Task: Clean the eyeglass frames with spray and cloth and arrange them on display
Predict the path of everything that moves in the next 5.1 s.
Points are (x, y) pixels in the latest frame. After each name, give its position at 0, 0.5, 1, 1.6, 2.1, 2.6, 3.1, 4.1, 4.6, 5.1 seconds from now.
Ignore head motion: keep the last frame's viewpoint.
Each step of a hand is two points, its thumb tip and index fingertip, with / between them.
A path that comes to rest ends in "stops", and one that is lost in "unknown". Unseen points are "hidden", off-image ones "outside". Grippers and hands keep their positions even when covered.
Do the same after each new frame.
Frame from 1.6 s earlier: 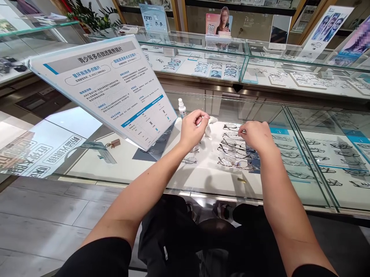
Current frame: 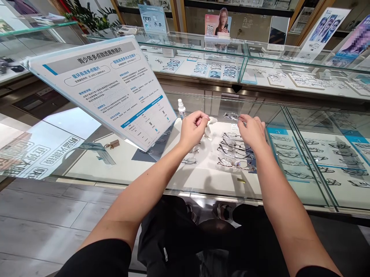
black half-rim eyeglasses: (234, 117) (204, 121) (212, 118) (218, 121) (221, 122) (226, 128) (229, 122) (255, 102) (252, 105) (246, 107)
left hand: (206, 118)/(207, 124) (213, 121)/(214, 125) (215, 123)/(212, 123) (218, 125)/(214, 121) (217, 123)/(216, 120) (197, 119)/(202, 114) (207, 120)/(214, 117) (205, 115)/(207, 116) (190, 114)/(190, 106) (190, 109)/(193, 102)
right hand: (241, 122)/(239, 117) (219, 129)/(211, 115) (220, 127)/(211, 118) (218, 123)/(218, 125) (223, 123)/(223, 125) (230, 134)/(237, 136) (230, 123)/(234, 126) (255, 106)/(254, 109) (249, 107)/(249, 108) (243, 111)/(247, 114)

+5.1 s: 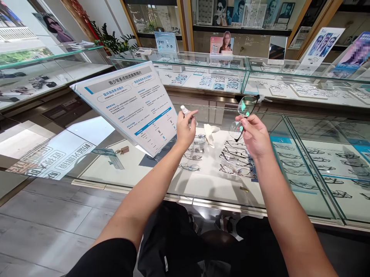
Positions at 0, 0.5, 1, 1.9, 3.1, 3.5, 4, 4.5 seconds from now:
black half-rim eyeglasses: (244, 118) (234, 123) (223, 131) (224, 130) (231, 126) stops
small white spray bottle: (187, 116) (210, 124) (202, 133) (211, 137) (188, 122) stops
left hand: (195, 119)/(198, 112) (215, 125)/(212, 117) (195, 110)/(203, 137) (214, 124)/(213, 140) (185, 111)/(192, 122) (185, 112)/(194, 120) (202, 122)/(196, 111) (211, 133)/(205, 137)
right hand: (241, 121)/(245, 124) (232, 125)/(236, 128) (219, 132)/(223, 136) (221, 130)/(223, 135) (228, 125)/(231, 129) stops

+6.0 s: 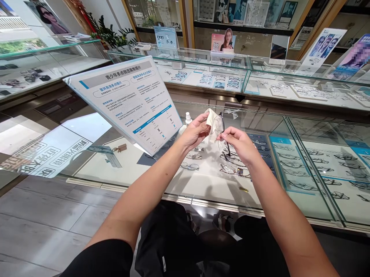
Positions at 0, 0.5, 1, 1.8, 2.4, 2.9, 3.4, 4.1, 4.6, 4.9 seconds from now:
black half-rim eyeglasses: (224, 135) (223, 136) (222, 136) (218, 139) (218, 139) (220, 137) (224, 133) (213, 148) stops
cream cleaning cloth: (214, 124) (214, 127) (217, 129) (218, 130) (218, 131) (217, 129) (218, 126) (196, 155) (202, 150) (206, 146)
left hand: (211, 125)/(211, 115) (215, 124)/(212, 121) (219, 125)/(218, 131) (215, 120)/(217, 127) (218, 126)/(217, 127) (219, 130)/(218, 126) (212, 116)/(216, 119) (208, 139)/(199, 144) unknown
right hand: (220, 133)/(222, 138) (219, 135)/(221, 139) (218, 137)/(220, 142) (213, 141)/(212, 138) (213, 141)/(212, 140) (216, 136)/(214, 142) (221, 132)/(220, 137) (219, 147)/(214, 153) (220, 152)/(212, 158) (217, 148)/(211, 152)

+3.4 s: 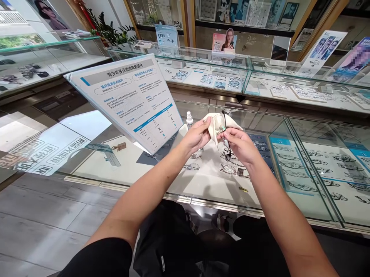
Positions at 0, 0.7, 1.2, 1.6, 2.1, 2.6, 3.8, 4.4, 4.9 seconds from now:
black half-rim eyeglasses: (225, 133) (214, 147) (210, 150) (212, 149) (223, 129) (226, 129) (226, 134) (225, 138) (226, 139)
cream cleaning cloth: (219, 125) (197, 155) (203, 150) (208, 146) (220, 142) (218, 145) (219, 129) (219, 135) (218, 137)
left hand: (214, 116)/(217, 119) (209, 139)/(200, 143) unknown
right hand: (223, 132)/(221, 137) (220, 147)/(215, 153) (221, 152)/(213, 157) (218, 147)/(212, 152) (224, 130)/(224, 133) (224, 129)/(225, 134) (224, 135)/(224, 137) (224, 137)/(224, 140) (225, 138)/(226, 141)

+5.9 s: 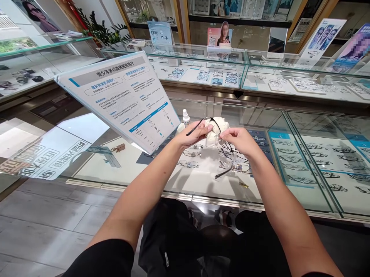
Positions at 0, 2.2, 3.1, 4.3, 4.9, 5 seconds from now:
black half-rim eyeglasses: (221, 138) (219, 141) (217, 142) (221, 138) (230, 124) (230, 123)
cream cleaning cloth: hidden (211, 139) (209, 145) hidden (212, 131) (212, 131)
right hand: (218, 137)/(219, 140) (217, 138)/(221, 141) (215, 141)/(218, 143) (220, 136)/(222, 139) (230, 124)/(230, 126) (231, 123)/(230, 125)

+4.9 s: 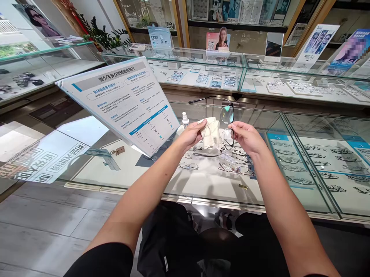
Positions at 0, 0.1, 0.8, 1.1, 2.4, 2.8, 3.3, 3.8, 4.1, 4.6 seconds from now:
black half-rim eyeglasses: (228, 126) (229, 125) (228, 127) (227, 129) (222, 114) (222, 116) (248, 3) (245, 28) (248, 31) (244, 29)
left hand: (208, 120)/(212, 124) (208, 119)/(211, 123) (205, 124)/(205, 123) (220, 135)/(217, 120) (201, 113)/(200, 115) (199, 111)/(201, 114) outside (173, 20)/outside (172, 14)/outside (165, 13)/outside
right hand: (229, 127)/(228, 128) (230, 126)/(229, 127) (250, 112)/(248, 112) (246, 113)/(244, 114) (243, 119)/(240, 113) (245, 116)/(241, 112) (320, 15)/(327, 2) (317, 28)/(326, 15) (321, 30)/(330, 14) (320, 29)/(322, 16)

